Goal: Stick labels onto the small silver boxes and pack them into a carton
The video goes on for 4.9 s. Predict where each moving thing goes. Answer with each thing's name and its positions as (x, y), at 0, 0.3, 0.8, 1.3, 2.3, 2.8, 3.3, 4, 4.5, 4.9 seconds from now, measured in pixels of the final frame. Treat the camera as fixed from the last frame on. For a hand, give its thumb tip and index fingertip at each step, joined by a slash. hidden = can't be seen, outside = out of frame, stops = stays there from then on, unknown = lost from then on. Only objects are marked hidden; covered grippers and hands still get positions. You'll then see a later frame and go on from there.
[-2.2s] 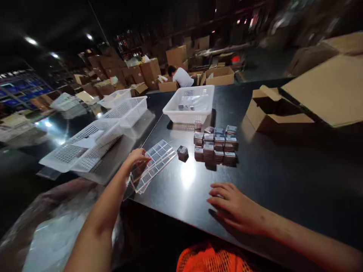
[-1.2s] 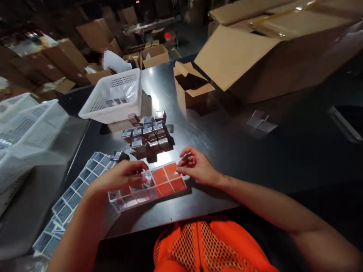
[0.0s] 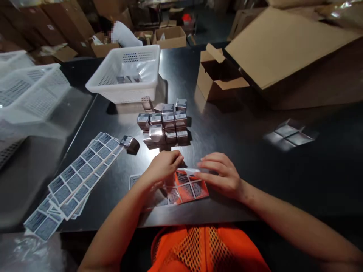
label sheet with white backing: (170, 190) (167, 191) (167, 189) (166, 194) (166, 194) (166, 194) (166, 194) (162, 192) (164, 190) (165, 189)
small silver box: (157, 134) (157, 134) (157, 129) (193, 152) (199, 164) (200, 164) (199, 165) (182, 147) stops
square silver label: (193, 174) (191, 187) (136, 113) (200, 173) (210, 164) (207, 164) (208, 165) (183, 146) stops
left hand: (185, 157)/(181, 165) (190, 165)/(187, 170) (185, 159)/(187, 164) (195, 166)/(188, 147) (193, 169)/(194, 151) (194, 169)/(195, 152) (197, 169)/(197, 153) (191, 156)/(181, 142) (191, 153)/(181, 143) (191, 152)/(182, 143)
right hand: (202, 173)/(194, 172) (200, 184)/(198, 194) (158, 134)/(138, 119) (204, 178)/(207, 184) (212, 162)/(218, 141) (212, 161)/(217, 143) (211, 159)/(222, 141) (194, 186)/(190, 171) (196, 183)/(191, 181) (197, 180)/(190, 171)

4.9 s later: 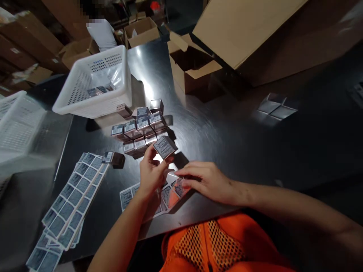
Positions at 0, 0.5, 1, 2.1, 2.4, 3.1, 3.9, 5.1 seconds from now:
label sheet with white backing: (155, 197) (156, 198) (161, 203) (161, 203) (161, 203) (161, 203) (161, 203) (162, 184)
small silver box: (166, 147) (167, 147) (177, 162) (185, 163) (186, 164) (186, 164) (186, 165) (254, 112)
square silver label: (164, 147) (165, 148) (173, 164) hidden hidden hidden hidden hidden
square silver label: (180, 187) (180, 188) (207, 122) (188, 163) (186, 164) (186, 164) (187, 165) hidden
left hand: (173, 155)/(163, 147) (175, 156)/(164, 147) (186, 174)/(176, 149) (183, 170)/(178, 154) (181, 171)/(179, 154) (180, 171)/(180, 154) (181, 171)/(180, 155) (170, 165)/(166, 153)
right hand: (181, 183)/(173, 176) (183, 183)/(179, 183) (189, 188)/(211, 142) (189, 156)/(198, 141) (187, 158)/(198, 143) (186, 159)/(198, 144) (185, 163)/(197, 145) (182, 170)/(179, 148)

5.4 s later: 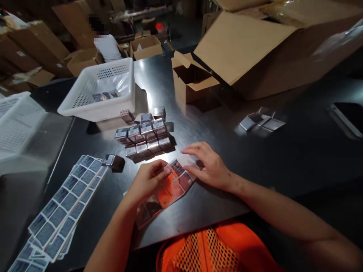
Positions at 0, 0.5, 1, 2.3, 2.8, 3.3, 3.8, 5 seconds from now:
label sheet with white backing: (161, 191) (165, 195) (162, 195) (169, 200) (169, 200) (169, 200) (169, 200) hidden
small silver box: (159, 127) (159, 127) (159, 127) (184, 168) (183, 168) (183, 167) (182, 167) (162, 154)
square silver label: (177, 168) (182, 175) (149, 96) (189, 166) (185, 169) (184, 168) (183, 170) hidden
left hand: (172, 171)/(170, 173) (173, 171)/(174, 177) (165, 168)/(164, 176) (181, 174)/(176, 158) (180, 173)/(176, 158) (180, 173)/(176, 157) (179, 173)/(176, 157) (171, 163)/(159, 147)
right hand: (185, 167)/(182, 154) (183, 172)/(181, 170) (161, 135)/(149, 106) (194, 162)/(192, 148) (188, 165)/(193, 143) (187, 165)/(193, 144) (188, 161)/(198, 140) unknown

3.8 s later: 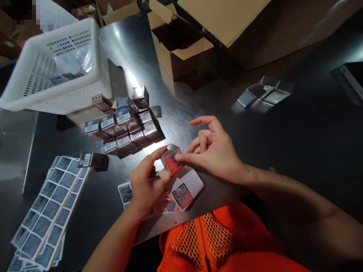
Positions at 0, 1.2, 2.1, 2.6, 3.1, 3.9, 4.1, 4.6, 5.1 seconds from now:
label sheet with white backing: (162, 195) hidden (167, 199) (167, 199) (167, 199) (167, 199) (167, 199) (160, 187) (165, 181)
small silver box: (172, 159) (148, 146) (171, 157) (174, 158) (174, 158) (169, 161) (175, 156) (241, 99) (241, 99)
square silver label: (182, 196) hidden (182, 151) (175, 161) (175, 161) (170, 163) hidden hidden hidden
left hand: (171, 165)/(165, 148) (160, 156)/(143, 138) (171, 166)/(163, 148) (169, 167)/(165, 150) (169, 166)/(165, 149) (173, 168)/(163, 153) (178, 170)/(164, 147) (157, 165)/(156, 152) (164, 167)/(163, 170)

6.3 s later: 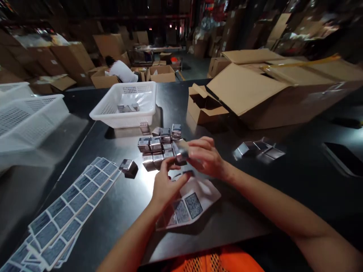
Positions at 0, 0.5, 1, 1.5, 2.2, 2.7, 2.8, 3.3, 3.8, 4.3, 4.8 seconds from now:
label sheet with white backing: (185, 204) (185, 204) (185, 204) (185, 204) (185, 204) (185, 204) (185, 204) (183, 198) (186, 197) (198, 207) (198, 207)
small silver box: (181, 150) (196, 180) (196, 183) (195, 183) (195, 184) (196, 178) (192, 177) (169, 162) (166, 162) (176, 166) (194, 181)
square silver label: hidden (217, 167) (203, 180) (200, 181) (201, 183) hidden hidden hidden hidden hidden hidden
square silver label: (193, 205) (193, 205) (193, 205) (193, 205) (193, 205) (193, 205) (193, 205) (191, 196) (189, 179) (215, 197) (202, 179)
left hand: (186, 172)/(179, 163) (194, 186)/(190, 169) (192, 187)/(190, 171) (193, 187)/(191, 170) (193, 188)/(192, 173) (197, 188)/(193, 166) (191, 183)/(189, 167) (177, 169)/(165, 158) (175, 167)/(162, 156) (182, 170)/(175, 156) (190, 182)/(191, 167)
right hand: (186, 159)/(181, 157) (223, 167)/(227, 164) (206, 178)/(208, 154) (207, 176)/(208, 155) (203, 179)/(208, 155) (197, 182)/(200, 159) (197, 185)/(201, 160) (190, 202)/(188, 176) (192, 188)/(189, 179) (225, 200)/(222, 200) (206, 174)/(207, 155)

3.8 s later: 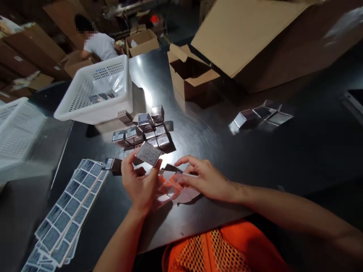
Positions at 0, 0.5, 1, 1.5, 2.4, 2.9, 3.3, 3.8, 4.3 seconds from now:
label sheet with white backing: (173, 187) (186, 196) (186, 196) (186, 196) (186, 196) (183, 192) (176, 190) (178, 191) (173, 186)
small silver box: (245, 119) (245, 119) (245, 119) (245, 119) (245, 119) (251, 119) (256, 118) (261, 118) (258, 117)
small silver box: (149, 154) (161, 155) (182, 168) (182, 167) (184, 175) (220, 119) (228, 118) stops
square silver label: (173, 169) (191, 197) (184, 170) (183, 169) (186, 178) hidden hidden hidden hidden
left hand: (157, 159)/(139, 150) (165, 161)/(155, 147) (174, 172)/(173, 156) (176, 173)/(174, 157) (182, 179)/(178, 162) (172, 180)/(171, 164) (162, 184)/(170, 169) (163, 186)/(173, 169) (169, 173)/(164, 176)
right hand: (176, 180)/(174, 169) (202, 201)/(199, 201) (187, 164)/(191, 138) (186, 163)/(193, 142) (189, 176)/(183, 146) (222, 123)/(219, 116) (252, 131)/(247, 104) (261, 123)/(254, 116) (219, 128)/(220, 103)

